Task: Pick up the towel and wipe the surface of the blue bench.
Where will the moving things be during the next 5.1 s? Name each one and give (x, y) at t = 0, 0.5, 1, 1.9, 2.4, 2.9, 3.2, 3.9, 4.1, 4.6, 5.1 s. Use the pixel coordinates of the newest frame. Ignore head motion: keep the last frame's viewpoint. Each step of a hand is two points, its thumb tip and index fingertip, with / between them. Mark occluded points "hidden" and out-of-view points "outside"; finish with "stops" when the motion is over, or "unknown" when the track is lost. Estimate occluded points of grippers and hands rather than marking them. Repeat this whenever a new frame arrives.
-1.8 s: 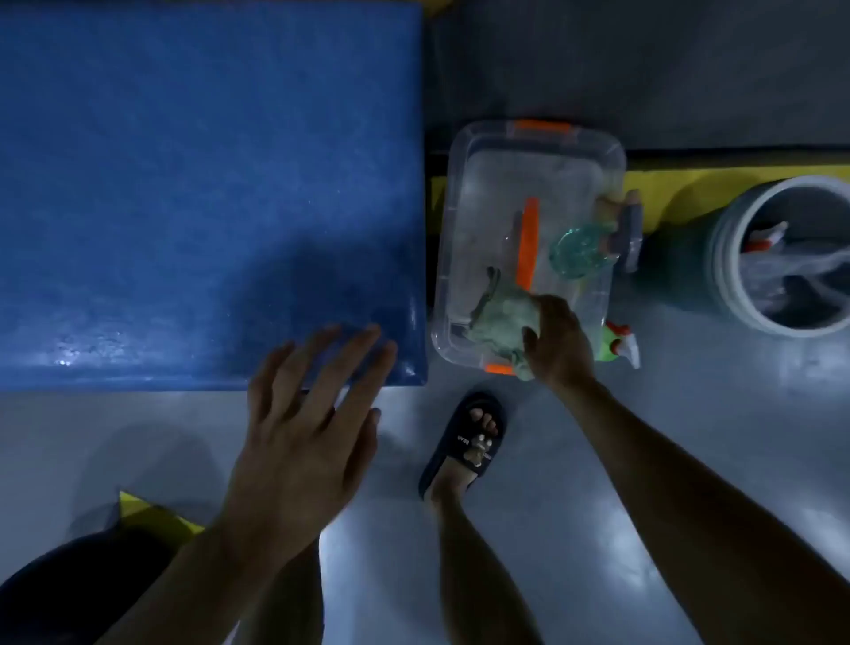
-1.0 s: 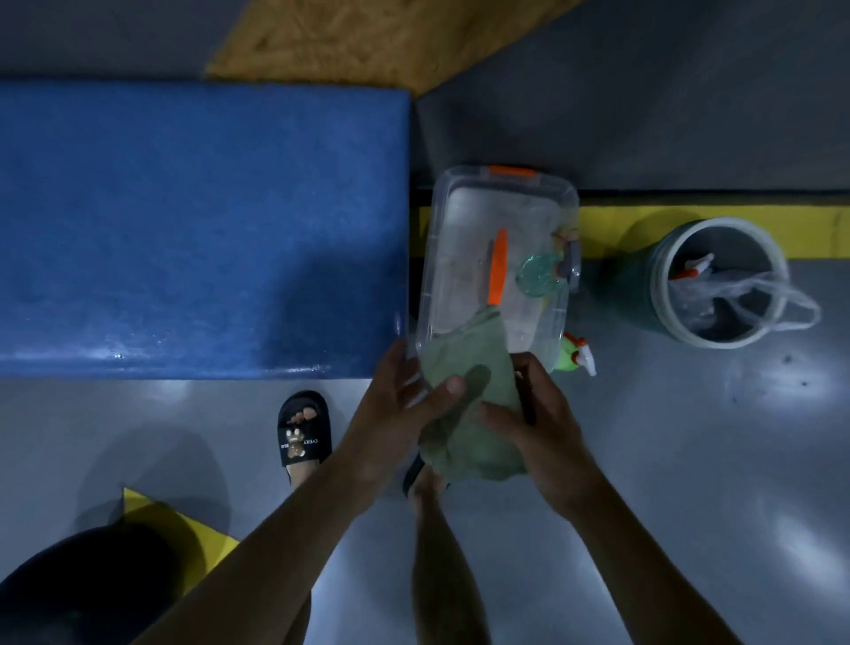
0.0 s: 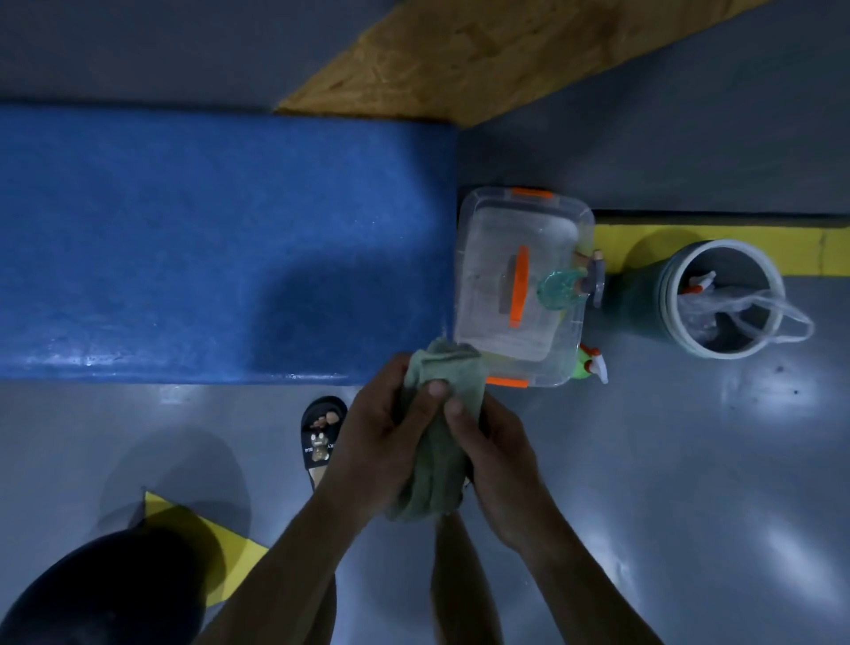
green towel: (438, 426) (394, 471) (385, 452) (399, 462) (465, 400) (457, 366) (368, 362) (304, 367) (435, 354) (439, 363) (380, 356)
left hand: (441, 381)/(447, 377) (373, 440)/(369, 374) (367, 498)/(388, 449) (391, 449)/(402, 423) (298, 404)/(299, 364) (187, 373)/(185, 316) stops
right hand: (449, 398)/(429, 381) (391, 481)/(386, 451) (395, 415)/(413, 387) (410, 456)/(432, 424) (453, 397)/(478, 401) (442, 373)/(469, 357) (362, 386)/(376, 354) (300, 393)/(308, 356) (421, 366)/(445, 345) (425, 380)/(447, 355) (377, 363)/(391, 338)

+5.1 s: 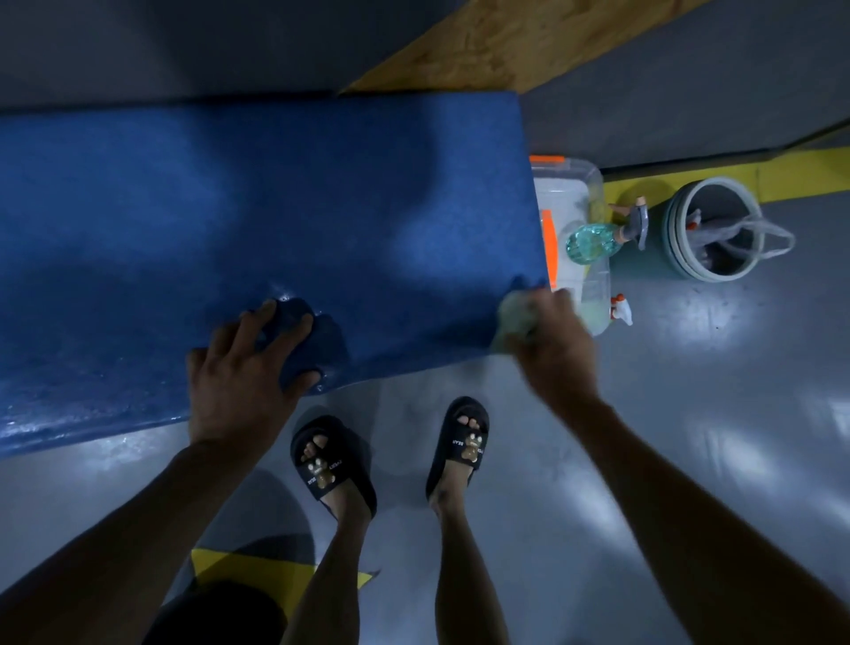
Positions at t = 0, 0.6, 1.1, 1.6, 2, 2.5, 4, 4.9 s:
green towel: (514, 319) (493, 273) (441, 286) (392, 312) (396, 271) (413, 245) (512, 133) (457, 93)
left hand: (309, 378)/(297, 319) (309, 377)/(298, 321) (310, 377)/(301, 320) (308, 376)/(299, 318) (309, 377)/(300, 320) (315, 382)/(302, 322) (287, 354)/(290, 268) (289, 347)/(289, 264)
right hand: (513, 327)/(522, 300) (486, 289)/(501, 256) (449, 301)/(445, 266) (404, 339)/(390, 296) (403, 298)/(400, 255) (424, 273)/(411, 228) (514, 141)/(536, 109) (462, 109)/(462, 75)

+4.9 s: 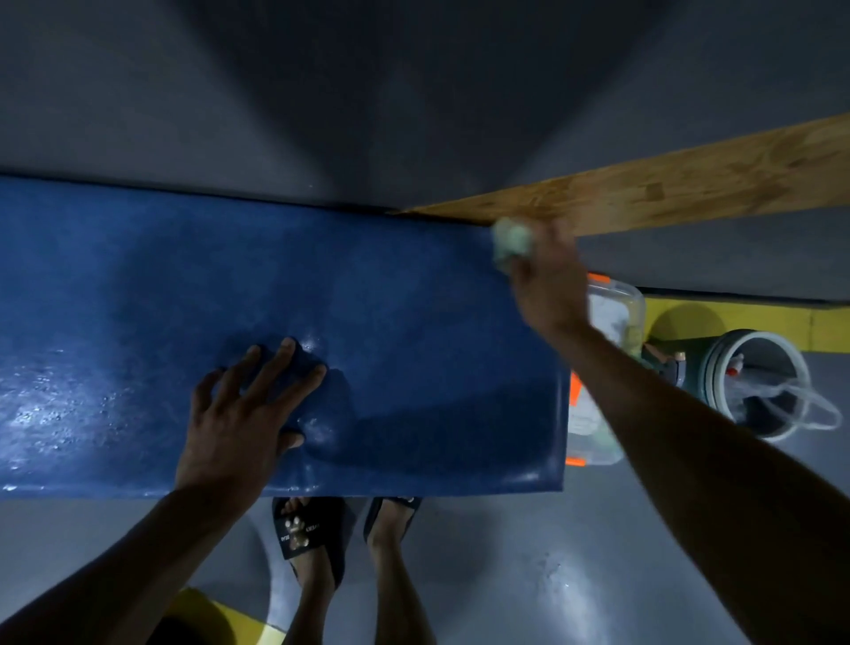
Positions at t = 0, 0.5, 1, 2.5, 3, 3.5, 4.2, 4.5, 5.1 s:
green towel: (511, 242) (426, 259) (519, 258) (441, 229) (299, 231) (279, 266) (347, 301) (368, 290) (338, 336)
left hand: (290, 446)/(312, 368) (290, 446)/(313, 367) (289, 448)/(312, 367) (203, 428)/(225, 341) (203, 424)/(223, 336) (203, 423)/(224, 335) (200, 425)/(223, 337) (204, 420)/(222, 334) (209, 414)/(225, 333)
right hand: (513, 258)/(520, 226) (440, 282)/(432, 237) (520, 282)/(536, 243) (441, 236)/(466, 212) (318, 250)/(318, 210) (298, 302)/(297, 255) (363, 322)/(368, 275) (358, 317)/(388, 285) (335, 367)/(353, 326)

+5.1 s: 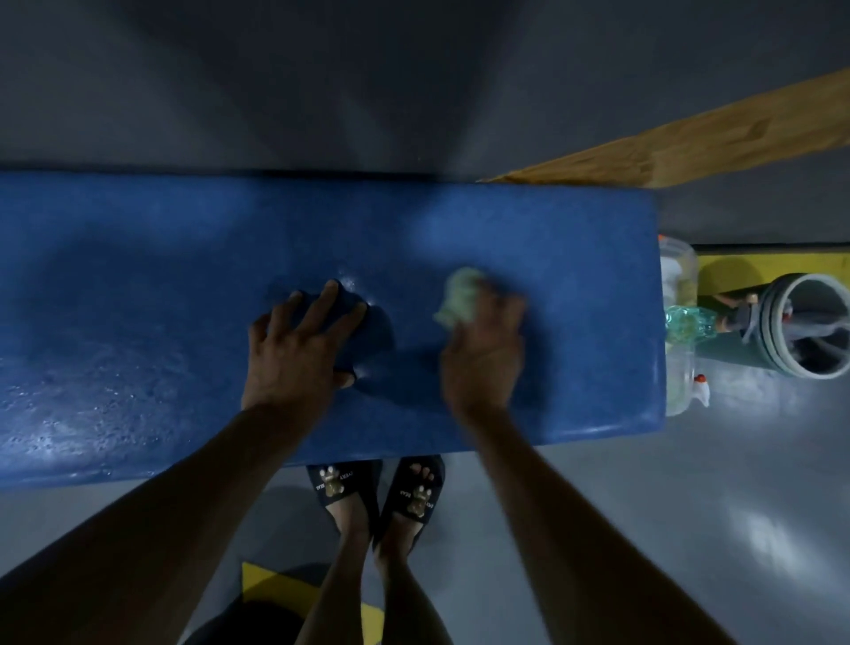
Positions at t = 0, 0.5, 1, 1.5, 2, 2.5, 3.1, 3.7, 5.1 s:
green towel: (461, 297) (546, 309) (575, 333) (590, 357) (575, 384) (490, 414) (407, 455) (533, 442) (614, 386)
left hand: (345, 382)/(355, 304) (347, 381)/(355, 304) (345, 384)/(355, 306) (348, 382)/(356, 304) (348, 378)/(358, 303) (349, 385)/(360, 307) (332, 417)/(342, 356) (328, 424)/(341, 363) (331, 413)/(342, 358)
right hand: (461, 326)/(474, 286) (535, 331)/(554, 313) (572, 356)/(593, 339) (590, 384)/(612, 361) (593, 411)/(599, 377) (503, 435)/(508, 398) (428, 481)/(419, 449) (535, 451)/(550, 438) (615, 404)/(636, 383)

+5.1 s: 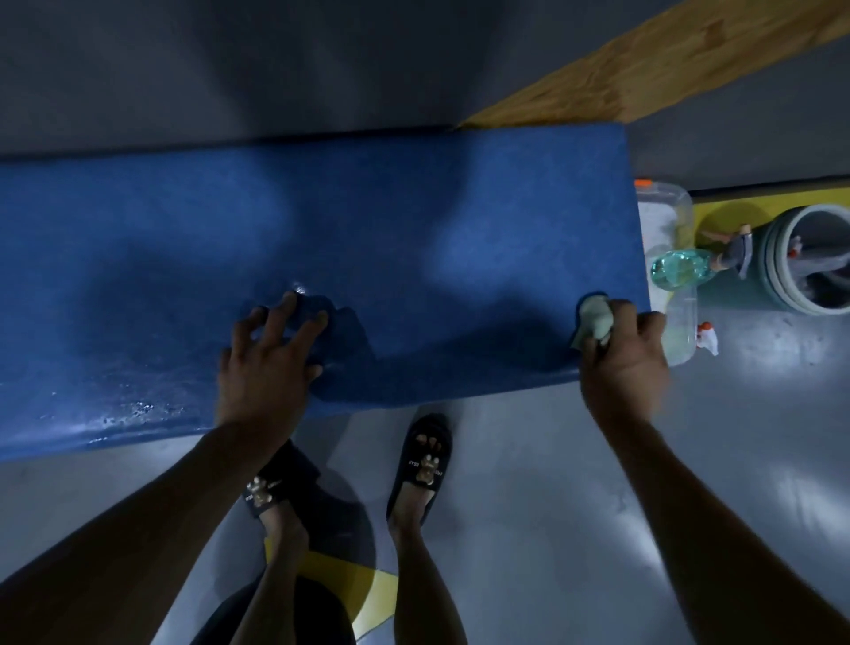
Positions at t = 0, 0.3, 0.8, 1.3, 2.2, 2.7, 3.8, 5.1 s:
green towel: (594, 321) (415, 392) (352, 397) (297, 389) (427, 329) (430, 316) (430, 242) (240, 234)
left hand: (313, 368)/(319, 314) (299, 369)/(307, 314) (186, 389)/(198, 337) (187, 389)/(198, 338) (190, 385)/(200, 338) (192, 385)/(204, 339) (195, 388)/(204, 337) (179, 355)/(178, 272)
right hand: (596, 338)/(616, 316) (415, 419)/(421, 385) (340, 424)/(356, 395) (290, 412)/(303, 381) (413, 339)/(452, 341) (414, 326)/(457, 325) (423, 259)/(457, 248) (259, 257)/(249, 225)

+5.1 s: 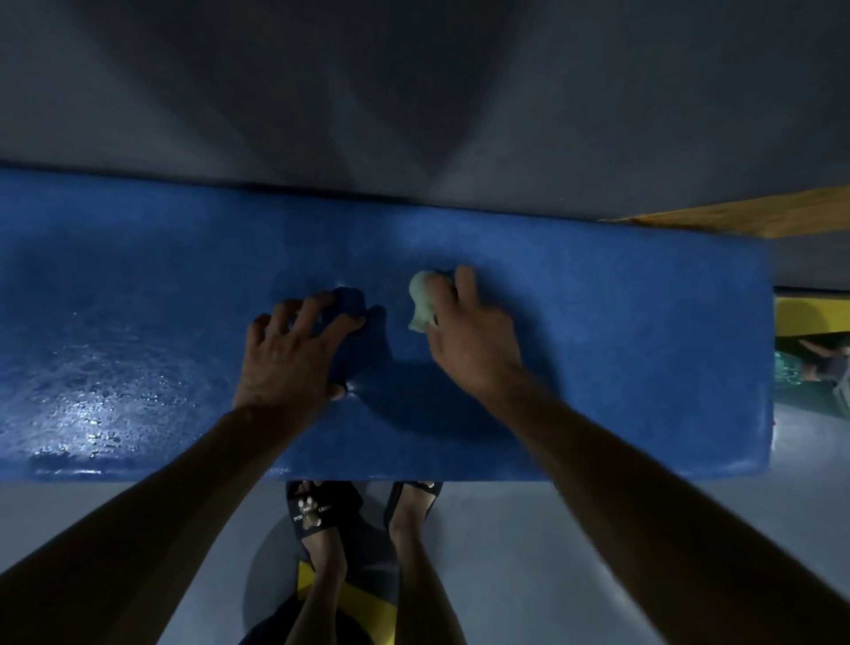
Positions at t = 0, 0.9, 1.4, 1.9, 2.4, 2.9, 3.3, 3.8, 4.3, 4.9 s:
green towel: (424, 299) (567, 236) (585, 227) (408, 228) (442, 219) (471, 226) (322, 204) (224, 204) (265, 243) (230, 309)
left hand: (335, 402)/(350, 322) (337, 403)/(353, 325) (334, 404)/(350, 325) (334, 405)/(350, 323) (333, 408)/(347, 324) (198, 392)/(209, 300) (202, 388)/(210, 298) stops
right hand: (436, 324)/(435, 292) (566, 244)/(596, 233) (585, 237)/(604, 215) (415, 241)/(426, 215) (437, 229)/(457, 218) (464, 236)/(494, 237) (311, 211)/(347, 190) (235, 219)/(251, 188) (264, 265)/(290, 235) (228, 333)/(250, 292)

